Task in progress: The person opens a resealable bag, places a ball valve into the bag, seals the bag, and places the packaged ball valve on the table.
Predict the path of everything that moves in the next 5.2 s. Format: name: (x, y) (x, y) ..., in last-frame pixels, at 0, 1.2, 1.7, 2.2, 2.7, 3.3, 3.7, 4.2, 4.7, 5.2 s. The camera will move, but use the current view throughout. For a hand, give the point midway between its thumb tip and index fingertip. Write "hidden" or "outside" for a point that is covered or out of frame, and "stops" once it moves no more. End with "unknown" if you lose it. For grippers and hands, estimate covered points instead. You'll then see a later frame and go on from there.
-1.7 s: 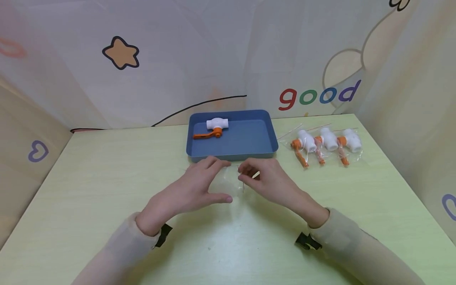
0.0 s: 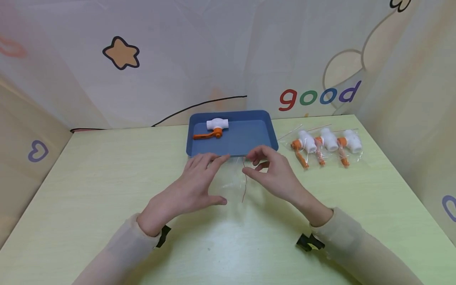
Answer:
clear resealable plastic bag: (227, 180) (227, 179) (224, 178) (222, 177) (223, 182) (223, 184) (224, 186) stops
left hand: (230, 177) (229, 177) (226, 177) (223, 177) (224, 180) (224, 183) (225, 185) stops
right hand: (247, 164) (235, 177) (234, 174) (239, 153) (232, 145) (226, 140) (223, 139) stops

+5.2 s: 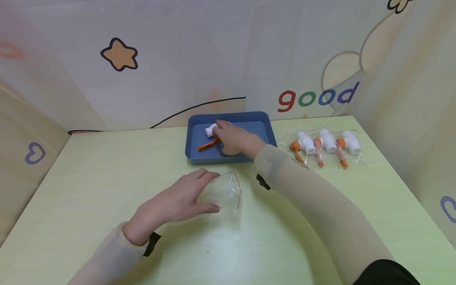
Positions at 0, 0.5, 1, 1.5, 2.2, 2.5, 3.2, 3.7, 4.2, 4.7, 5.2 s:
clear resealable plastic bag: (221, 190) (222, 191) (221, 191) (220, 191) (221, 191) (220, 190) (214, 187) (210, 182) (208, 175) (211, 173) (214, 172)
white ball valve with orange handle: (215, 135) (220, 141) (222, 140) (222, 141) (224, 138) (226, 133) (240, 137) (250, 140) (246, 151) (240, 159) (236, 164)
left hand: (222, 189) (223, 189) (223, 190) (221, 190) (222, 189) (221, 188) (216, 184) (211, 179) (211, 171) (214, 172) (218, 173)
right hand: (222, 144) (224, 140) (229, 136) (232, 137) (234, 132) (237, 128) (252, 130) (262, 133) (258, 141) (253, 150) (248, 154)

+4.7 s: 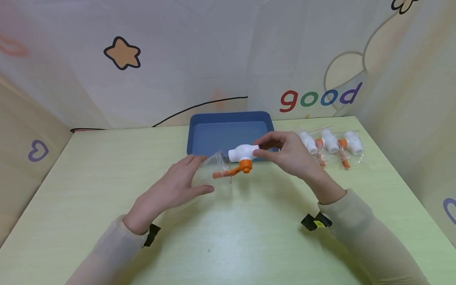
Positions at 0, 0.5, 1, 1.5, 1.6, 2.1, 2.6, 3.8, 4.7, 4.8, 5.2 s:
clear resealable plastic bag: (212, 172) (216, 172) (219, 172) (221, 173) (221, 173) (223, 175) (223, 176) (214, 175) (222, 175) (222, 175) (226, 175)
white ball valve with orange handle: (242, 158) (237, 164) (234, 167) (229, 169) (228, 169) (224, 173) (221, 175) (214, 171) (220, 172) stops
left hand: (215, 171) (220, 173) (223, 173) (224, 173) (224, 173) (227, 174) (228, 175) (222, 171) (228, 166) stops
right hand: (255, 150) (249, 154) (245, 157) (242, 159) (241, 160) (238, 163) (236, 164) (245, 170) (238, 163) (239, 162) (244, 157)

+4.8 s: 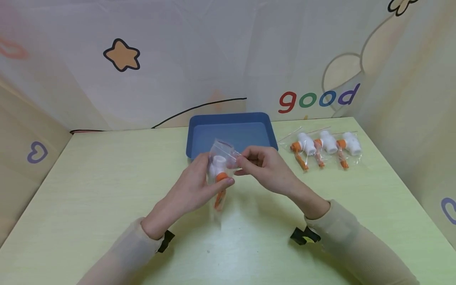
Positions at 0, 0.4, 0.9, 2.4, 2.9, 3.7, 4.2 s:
clear resealable plastic bag: (222, 176) (225, 176) (228, 174) stops
white ball valve with orange handle: (219, 173) (222, 174) (226, 177) (230, 181) stops
left hand: (228, 167) (228, 165) (215, 156) (218, 159) stops
right hand: (239, 163) (243, 157) (246, 155) (257, 150) (256, 152) (255, 154) (251, 159)

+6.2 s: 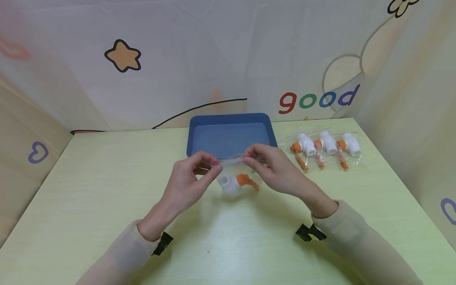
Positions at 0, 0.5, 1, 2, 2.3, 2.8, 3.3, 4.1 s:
right hand: (245, 161) (244, 163) (241, 164) (240, 166) stops

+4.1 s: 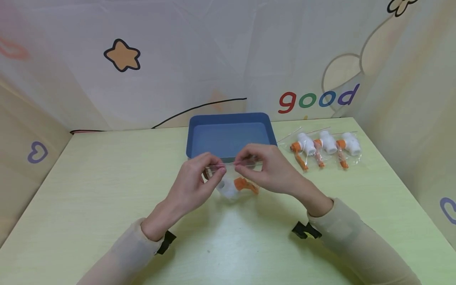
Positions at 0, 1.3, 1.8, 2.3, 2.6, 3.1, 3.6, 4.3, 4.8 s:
right hand: (238, 167) (243, 166) (248, 165) (247, 166) (247, 166) (249, 166) (242, 170) (242, 168) (243, 164)

